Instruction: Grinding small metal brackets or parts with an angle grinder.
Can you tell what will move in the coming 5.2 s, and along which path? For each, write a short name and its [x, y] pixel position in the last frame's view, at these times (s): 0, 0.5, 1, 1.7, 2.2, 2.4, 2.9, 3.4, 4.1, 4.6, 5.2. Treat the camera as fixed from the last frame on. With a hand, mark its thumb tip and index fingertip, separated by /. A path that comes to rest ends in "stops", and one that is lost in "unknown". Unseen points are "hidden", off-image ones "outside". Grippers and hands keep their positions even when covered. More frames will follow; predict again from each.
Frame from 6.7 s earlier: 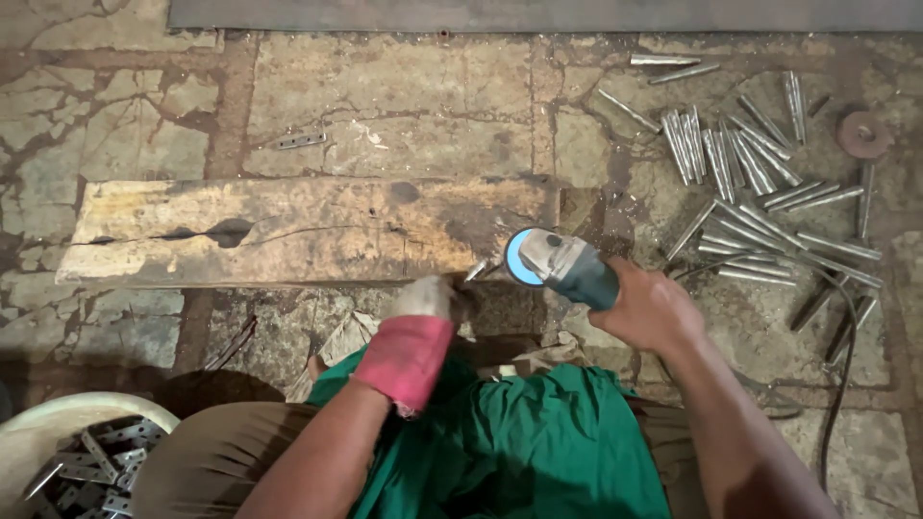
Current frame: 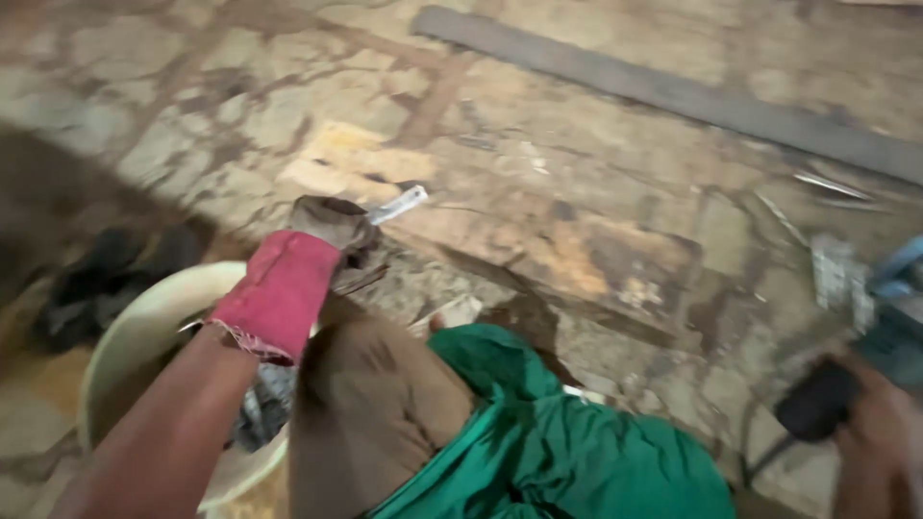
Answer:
angle grinder with blue disc: [883, 349] [876, 351] [816, 329] [779, 316] [776, 321] [758, 321] [700, 311] [673, 316] [669, 313] [659, 311] [707, 318]
small perforated metal bracket: [398, 206] [592, 264] [594, 307] [596, 298] [593, 294] [598, 290] [617, 303] [613, 316] [614, 320] [608, 308] [616, 304]
left hand: [389, 244]/[385, 245] [569, 269]/[566, 275] [528, 322]/[524, 325] [572, 329]/[564, 334] [542, 331]/[538, 341] [568, 323]/[564, 336] [578, 347]/[576, 366] [544, 363]/[550, 349] [555, 344]/[553, 339] [539, 349]/[545, 345] [549, 337]/[568, 330]
right hand: [846, 332]/[883, 318] [817, 361]/[850, 346] [766, 349]/[796, 334] [737, 346]/[776, 333] [737, 349]/[777, 336] [729, 355]/[769, 339] [694, 357]/[736, 333] [677, 360]/[716, 318] [668, 349]/[702, 310] [663, 354]/[702, 322] [699, 359]/[747, 323]

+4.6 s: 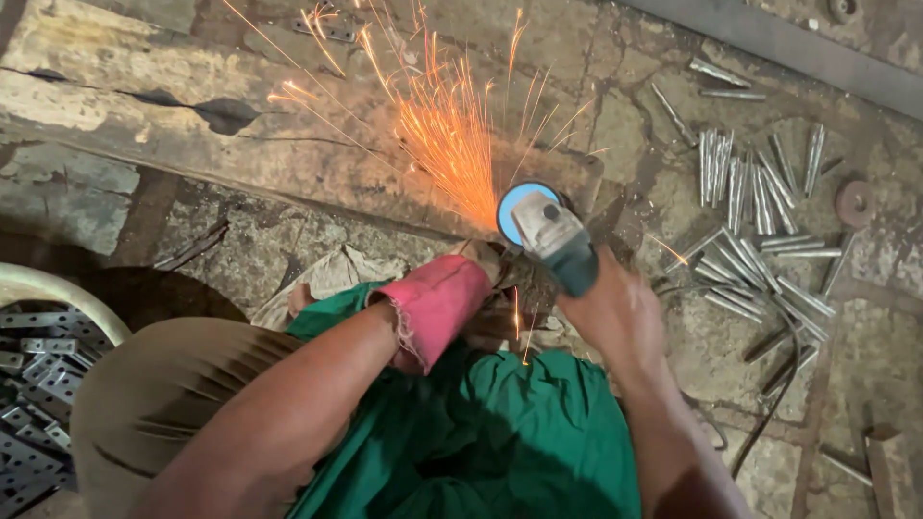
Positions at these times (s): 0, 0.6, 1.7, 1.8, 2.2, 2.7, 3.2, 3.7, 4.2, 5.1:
angle grinder with blue disc: [560, 244] [607, 245] [561, 241] [568, 230] [594, 233] [578, 235] [587, 230] [604, 239] [588, 240] [589, 233]
small perforated metal bracket: [508, 255] [517, 248] [501, 249] [505, 240] [508, 229] [507, 230] [511, 225] [518, 234] [511, 237] [519, 233]
left hand: [438, 319]/[443, 310] [447, 302]/[467, 286] [448, 293]/[456, 288] [448, 293]/[453, 292] [466, 259]/[464, 252] [461, 268]/[468, 254] [466, 255]/[466, 248] [473, 256]/[472, 250] [471, 256]/[467, 251] [459, 243]/[458, 233]
right hand: [567, 292]/[603, 250] [602, 292]/[643, 244] [567, 293]/[601, 248] [569, 286]/[604, 240] [588, 285]/[634, 233] [576, 292]/[613, 243] [583, 286]/[619, 244] [599, 293]/[639, 243] [582, 297]/[616, 246] [585, 290]/[619, 254]

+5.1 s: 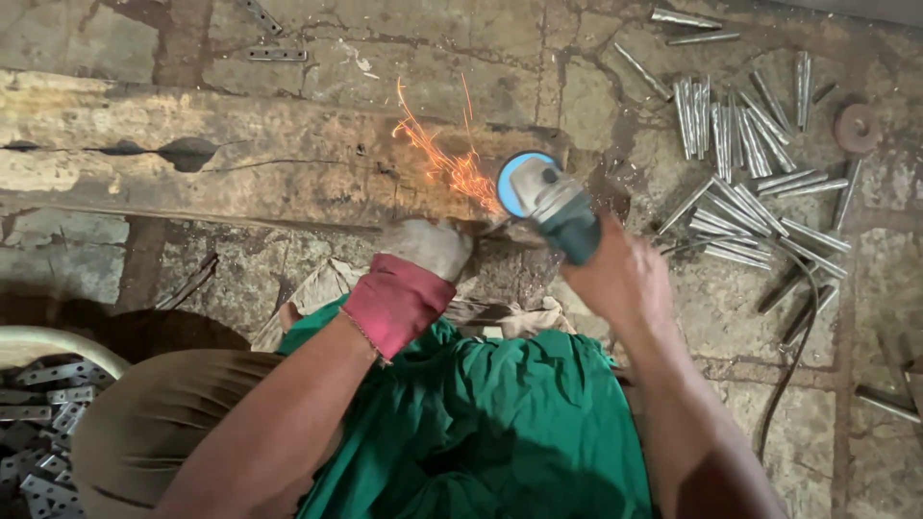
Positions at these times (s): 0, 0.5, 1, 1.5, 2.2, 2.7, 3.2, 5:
angle grinder with blue disc: [562, 215] [577, 226] [581, 219] [552, 220] [576, 220] [574, 222] [556, 221] [557, 226]
small perforated metal bracket: [495, 226] [497, 232] [494, 221] [486, 237] [471, 221] [492, 230] [488, 230] [488, 241]
left hand: [436, 246]/[435, 235] [453, 256]/[449, 249] [465, 257]/[456, 253] [443, 257]/[456, 239] [449, 274]/[453, 265] [468, 261]/[458, 276] [465, 260]/[451, 263] [417, 299]/[427, 286]

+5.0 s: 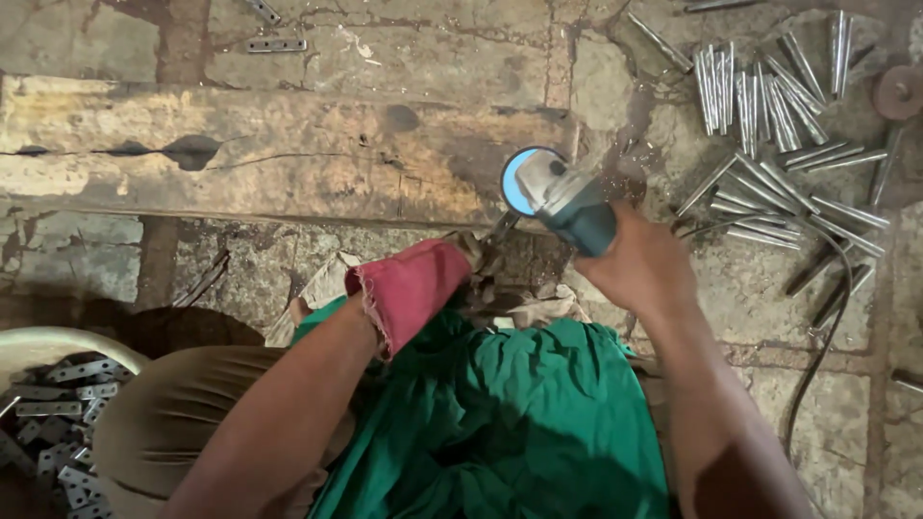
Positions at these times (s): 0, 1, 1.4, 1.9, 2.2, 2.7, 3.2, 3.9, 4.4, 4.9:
angle grinder with blue disc: [574, 209] [584, 207] [571, 217] [555, 222] [562, 211] [595, 196] [609, 234] [610, 239] [596, 233] [630, 206]
small perforated metal bracket: [503, 226] [498, 226] [495, 223] [491, 231] [493, 224] [499, 212] [504, 229] [502, 226] [495, 222] [450, 189]
left hand: [432, 286]/[442, 273] [444, 290]/[459, 277] [435, 291]/[449, 265] [444, 301]/[450, 267] [444, 307]/[447, 278] [447, 327]/[448, 306] [452, 343]/[453, 324] [455, 340]/[457, 319] [452, 341]/[455, 321] [420, 250]/[436, 235]
right hand: [581, 260]/[614, 204] [584, 259]/[621, 205] [578, 268]/[613, 209] [563, 268]/[590, 214] [561, 257]/[597, 205] [590, 249]/[630, 190] [601, 278]/[631, 230] [602, 290]/[625, 246] [593, 285]/[624, 224] [617, 256]/[659, 210]

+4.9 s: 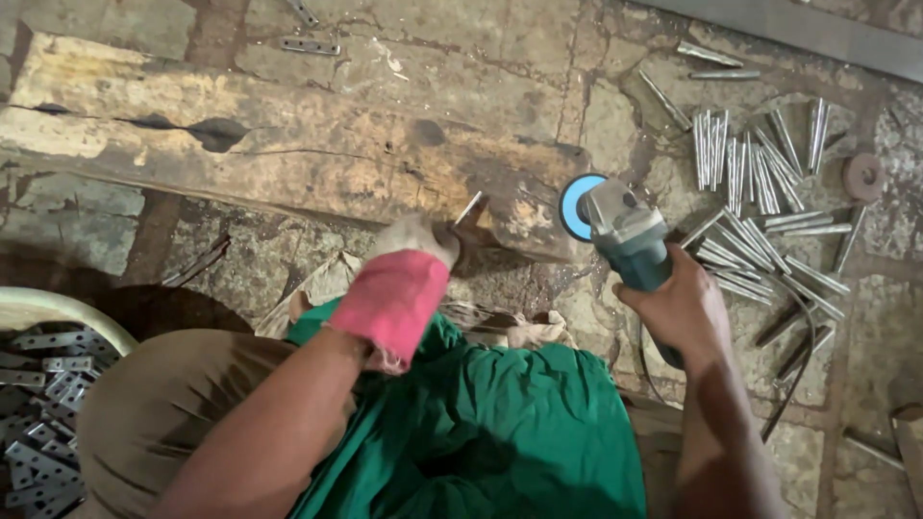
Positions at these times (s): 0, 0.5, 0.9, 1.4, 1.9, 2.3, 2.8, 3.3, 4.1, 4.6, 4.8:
angle grinder with blue disc: [633, 247] [620, 244] [610, 228] [591, 234] [604, 228] [666, 218] [704, 213] [721, 215] [723, 216] [712, 216] [708, 213]
small perforated metal bracket: [469, 209] [510, 227] [525, 244] [526, 243] [525, 235] [480, 201] [492, 198] [511, 199] [524, 204] [502, 211] [507, 212]
left hand: [432, 264]/[449, 251] [465, 257]/[462, 240] [489, 272]/[485, 266] [456, 331]/[465, 322] [490, 262]/[487, 255] [460, 186]/[432, 183] [463, 202]/[450, 202] [538, 192]/[493, 209] [464, 243]/[479, 283] [460, 287]/[451, 267] [482, 221]/[492, 242]
right hand: [618, 292]/[658, 254] [612, 292]/[654, 244] [605, 279]/[650, 226] [592, 288]/[626, 230] [595, 278]/[640, 226] [632, 259]/[665, 232] [659, 245]/[685, 224] [670, 243]/[696, 220] [669, 245]/[696, 223] stops

